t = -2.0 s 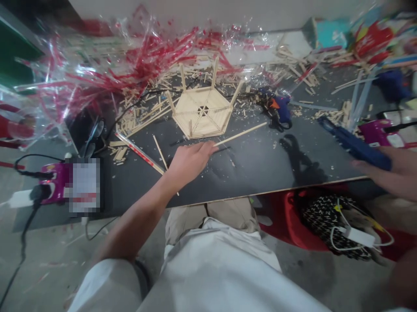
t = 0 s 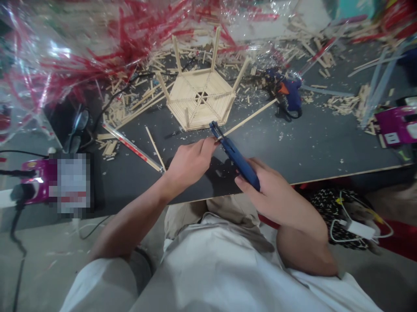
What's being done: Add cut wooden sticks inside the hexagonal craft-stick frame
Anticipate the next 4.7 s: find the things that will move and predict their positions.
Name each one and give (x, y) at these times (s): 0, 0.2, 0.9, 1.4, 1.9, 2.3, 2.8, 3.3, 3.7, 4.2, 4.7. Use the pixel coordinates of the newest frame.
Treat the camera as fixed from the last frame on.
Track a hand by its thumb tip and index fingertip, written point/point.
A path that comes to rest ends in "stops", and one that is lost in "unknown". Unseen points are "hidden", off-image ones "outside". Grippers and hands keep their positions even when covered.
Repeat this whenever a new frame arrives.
blue cutting pliers: (235, 156) (235, 156) (232, 154) (229, 151) (234, 174) (229, 184) (266, 174) (294, 142) (294, 138) (305, 132) (305, 132)
thin wooden stick: (248, 119) (248, 119) (244, 120) (242, 118) (238, 144) (230, 156) (234, 113) stops
thin wooden stick: hidden hidden hidden hidden hidden hidden (216, 186) (220, 150) (230, 132) (224, 87) (231, 73)
left hand: (216, 147)/(212, 149) (216, 146)/(212, 148) (215, 146)/(210, 148) (212, 144)/(208, 148) (209, 172)/(208, 173) (208, 184)/(208, 186) (213, 189)/(211, 189) (206, 157)/(204, 164) (209, 143)/(213, 148) (200, 119)/(199, 123) (220, 79)/(208, 97)
right hand: (235, 176)/(230, 168) (235, 177)/(230, 170) (232, 170)/(238, 177) (230, 166)/(239, 175) (237, 185)/(250, 200) (236, 195)/(250, 211) (264, 184)/(272, 192) (292, 155)/(312, 139) (282, 140)/(291, 125) (239, 81)/(236, 91) (250, 86)/(241, 87)

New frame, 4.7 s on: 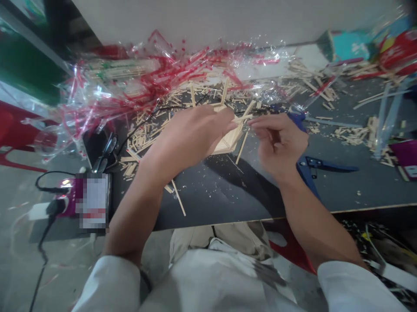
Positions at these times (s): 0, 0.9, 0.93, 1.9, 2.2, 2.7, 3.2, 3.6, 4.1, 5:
thin wooden stick: (241, 119) (227, 133) (226, 133) (220, 137) (219, 137) (217, 138) (217, 139) (224, 136) stops
left hand: (232, 126)/(220, 135) (218, 141)/(212, 140) (217, 142)/(211, 140) (204, 142)/(200, 145) (203, 140)/(198, 145) (201, 148)/(199, 143) (200, 146)/(200, 143) (212, 138)/(211, 139) (212, 139)/(209, 143) (215, 137)/(209, 143)
right hand: (257, 128)/(249, 129) (231, 136)/(230, 134) (231, 136)/(230, 134) (231, 137)/(230, 135) (231, 138)/(231, 134) (232, 137)/(231, 136) (231, 137)/(231, 135) (231, 139)/(230, 136) (231, 138)/(230, 133) (233, 137)/(233, 135)

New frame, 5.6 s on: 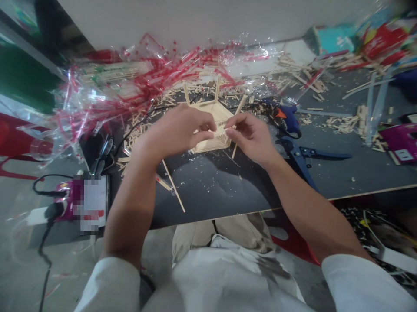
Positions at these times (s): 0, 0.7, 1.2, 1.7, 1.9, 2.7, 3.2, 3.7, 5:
thin wooden stick: (235, 151) (234, 148) (228, 148) (213, 136) (217, 135) (216, 129) stops
thin wooden stick: (220, 131) (214, 158) (211, 172) stops
left hand: (210, 134)/(211, 134) (214, 161)/(212, 165) (217, 148)/(208, 151) (203, 126)/(204, 132) (213, 137)/(210, 140) (200, 135)/(194, 140) (191, 140)/(189, 139) (193, 139)/(192, 139) (203, 136)/(197, 139)
right hand: (226, 132)/(226, 128) (232, 147)/(232, 143) (232, 146)/(235, 147) (227, 136)/(221, 137) (223, 137)/(217, 138) (231, 127)/(234, 124) (231, 126)/(235, 126) (232, 126)/(235, 125) (232, 131)/(235, 128)

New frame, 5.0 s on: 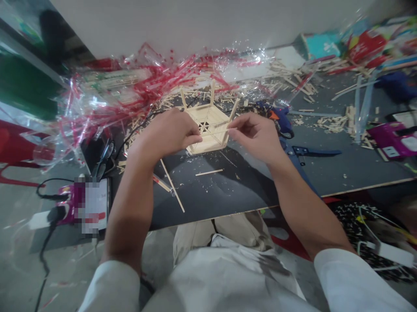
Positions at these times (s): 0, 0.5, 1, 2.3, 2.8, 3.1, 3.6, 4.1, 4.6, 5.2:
left hand: (200, 138)/(195, 141) (198, 139)/(195, 142) (195, 143)/(191, 144) (195, 139)/(190, 143) (192, 147)/(188, 143) (194, 145)/(188, 143) (195, 142)/(189, 145) (195, 138)/(189, 144) (208, 140)/(207, 131) (213, 138)/(207, 134)

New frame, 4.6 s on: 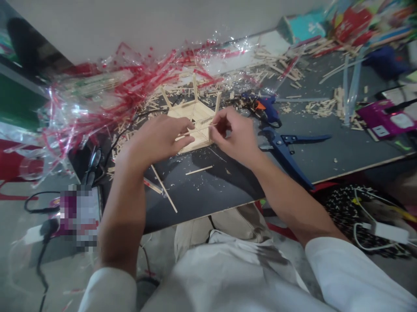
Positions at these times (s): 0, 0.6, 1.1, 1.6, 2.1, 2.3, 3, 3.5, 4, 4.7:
blue cutting pliers: (283, 146) (283, 146) (283, 146) (283, 146) (283, 146) (283, 146) (283, 146) (285, 150) (272, 154) (214, 162)
thin wooden stick: (201, 129) (196, 130) (202, 127) (205, 124) (198, 149) (197, 153) (200, 153) (199, 151) (198, 149) (201, 154)
left hand: (192, 139)/(192, 130) (192, 138)/(187, 134) (198, 134)/(198, 125) (201, 134)/(203, 137) (191, 160)/(198, 154) (189, 164)/(196, 155) (191, 161)/(198, 156) (195, 157)/(198, 155) (195, 157)/(197, 154) (199, 159)/(201, 160)
right hand: (210, 130)/(215, 128) (207, 129)/(210, 128) (209, 130)/(214, 130) (209, 132)/(210, 130) (204, 154)/(199, 155) (202, 157)/(198, 157) (213, 165)/(203, 151) (282, 163)/(293, 134) (272, 168)/(272, 162) (223, 177)/(215, 171)

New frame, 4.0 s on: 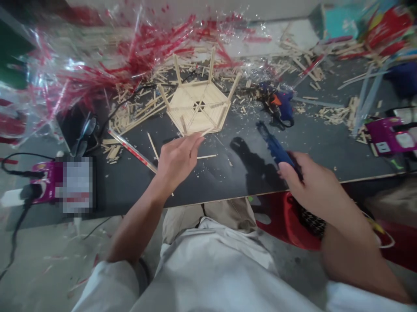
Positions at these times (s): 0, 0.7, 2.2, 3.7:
blue cutting pliers: (279, 151) (221, 148) (224, 157) (267, 152)
thin wooden stick: (206, 133) (208, 138) (212, 139) hidden
left hand: (201, 140)/(203, 139) (206, 143)/(206, 145) (205, 147)/(208, 144) (186, 164)/(190, 160)
right hand: (277, 164)/(277, 159) (230, 165)/(220, 159) (222, 178)/(224, 156) (264, 166)/(278, 155)

